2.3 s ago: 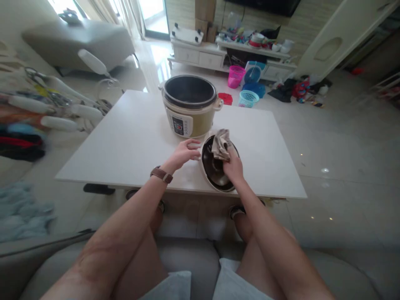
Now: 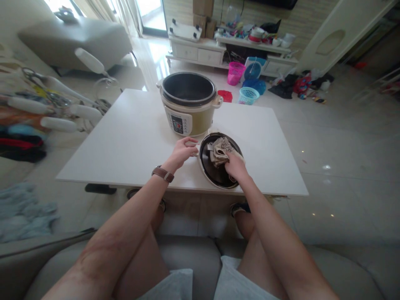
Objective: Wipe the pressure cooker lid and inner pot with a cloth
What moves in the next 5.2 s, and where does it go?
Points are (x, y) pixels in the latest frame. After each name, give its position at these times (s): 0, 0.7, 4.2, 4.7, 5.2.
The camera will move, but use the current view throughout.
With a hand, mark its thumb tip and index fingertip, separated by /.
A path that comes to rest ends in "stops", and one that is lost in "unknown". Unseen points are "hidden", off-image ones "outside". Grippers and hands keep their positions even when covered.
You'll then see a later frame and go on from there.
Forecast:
round pressure cooker lid: (221, 162) (220, 162) (256, 132) (245, 123) (245, 123)
beige patterned cloth: (220, 151) (235, 142) (162, 138) (158, 137) (164, 139)
left hand: (198, 152)/(198, 143) (200, 152)/(200, 144) (153, 132)/(153, 129) (149, 132)/(150, 129) (156, 133)/(156, 131)
right hand: (226, 164)/(220, 155) (229, 151)/(228, 143) (263, 143)/(265, 140) (238, 124)/(240, 128) (183, 100)/(189, 102)

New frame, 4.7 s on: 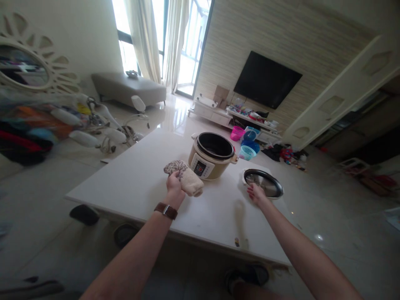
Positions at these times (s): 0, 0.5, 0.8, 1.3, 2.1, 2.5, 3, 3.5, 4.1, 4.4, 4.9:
beige patterned cloth: (185, 177) (189, 180) (187, 179) (187, 178) (182, 176) (187, 175) (196, 166) (202, 168) (215, 173) (234, 210) (224, 213)
copper-colored inner pot with black interior: (216, 147) (213, 146) (215, 146) (214, 145) (246, 170) (237, 218) (222, 208) (222, 210) (221, 208) stops
left hand: (180, 171)/(180, 169) (184, 173)/(185, 171) (182, 173)/(183, 171) (181, 172)/(182, 170) (178, 170)/(178, 168) (183, 170)/(182, 167) (195, 170)/(194, 166) (202, 173)/(201, 168) (214, 179)/(214, 178) (227, 213)/(229, 213) (219, 217)/(226, 215)
right hand: (247, 179)/(249, 182) (210, 152)/(213, 154) (211, 151)/(212, 154) (206, 150)/(214, 153) (248, 147)/(255, 153) (233, 224)/(251, 223) (218, 237)/(229, 236) (219, 240)/(229, 238) (243, 212)/(249, 217) (240, 209)/(243, 212) (244, 208)/(251, 216)

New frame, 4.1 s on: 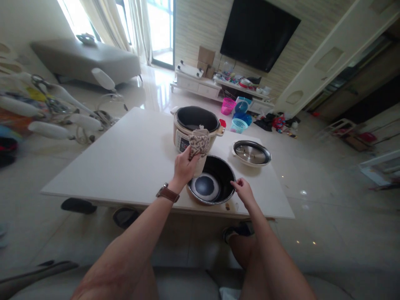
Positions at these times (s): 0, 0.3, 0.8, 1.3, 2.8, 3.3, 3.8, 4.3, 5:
beige patterned cloth: (199, 148) (223, 181) (214, 185) (212, 187) (213, 187) (215, 187) (207, 184) (209, 185) (212, 186)
left hand: (197, 154)/(198, 153) (215, 184)/(218, 184) (209, 189)/(216, 186) (210, 198)/(216, 199) (214, 197)/(224, 195) (215, 197)/(221, 198) (208, 195)/(213, 194) (210, 199)/(215, 198) (213, 198)/(218, 198)

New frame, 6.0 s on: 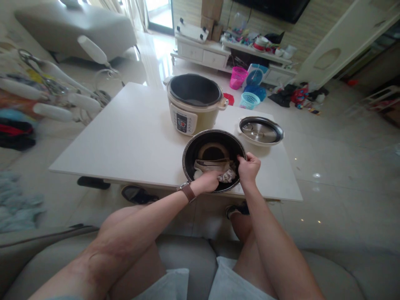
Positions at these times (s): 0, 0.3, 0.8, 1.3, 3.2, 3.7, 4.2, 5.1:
left hand: (218, 178)/(228, 177) (219, 178)/(227, 177) (211, 181)/(218, 179) (225, 175)/(233, 172) (222, 178)/(229, 179) (210, 176)/(212, 180) (217, 180)/(228, 180) (208, 182)/(217, 182)
right hand: (239, 156)/(246, 165) (236, 161)/(239, 168) (242, 158)/(246, 162) (238, 157)/(241, 165) (237, 159)/(239, 165) (241, 158)/(244, 160) (241, 160)/(245, 163) (241, 158)/(247, 158)

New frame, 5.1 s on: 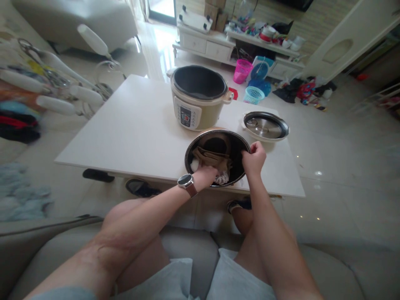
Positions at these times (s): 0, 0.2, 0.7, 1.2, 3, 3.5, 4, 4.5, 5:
beige patterned cloth: (211, 163) (212, 165) (224, 160) (217, 165) (214, 165) (223, 163) (213, 164) (223, 162) (216, 167)
left hand: (211, 176)/(220, 177) (211, 177)/(219, 177) (229, 168)/(239, 162) (215, 177)/(226, 177) (214, 177)/(225, 176) (227, 173)/(237, 174) (211, 176)/(214, 178) (225, 171)/(234, 171) (213, 179)/(224, 180)
right hand: (245, 153)/(251, 153) (245, 153)/(251, 156) (240, 154)/(244, 159) (245, 150)/(251, 157) (245, 150)/(252, 159) (241, 155)/(246, 164) (244, 151)/(250, 158) (242, 152)/(247, 164) (245, 151)/(253, 158)

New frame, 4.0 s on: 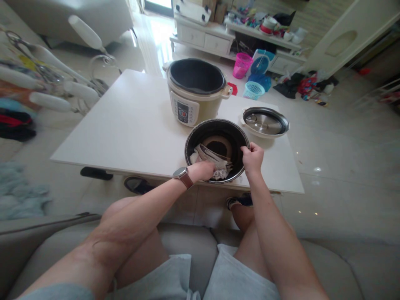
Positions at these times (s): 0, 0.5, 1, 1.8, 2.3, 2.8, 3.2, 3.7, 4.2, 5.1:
beige patterned cloth: (211, 161) (221, 158) (215, 164) (220, 160) (212, 162) (227, 163) (215, 162) stops
left hand: (210, 173)/(213, 175) (223, 168)/(233, 168) (212, 177)/(223, 177) (229, 173)/(240, 169) (212, 175)/(222, 175) (230, 171)/(240, 163) (214, 176)/(226, 170) (213, 176)/(224, 172) (213, 176)/(225, 170) (217, 175)/(226, 173)

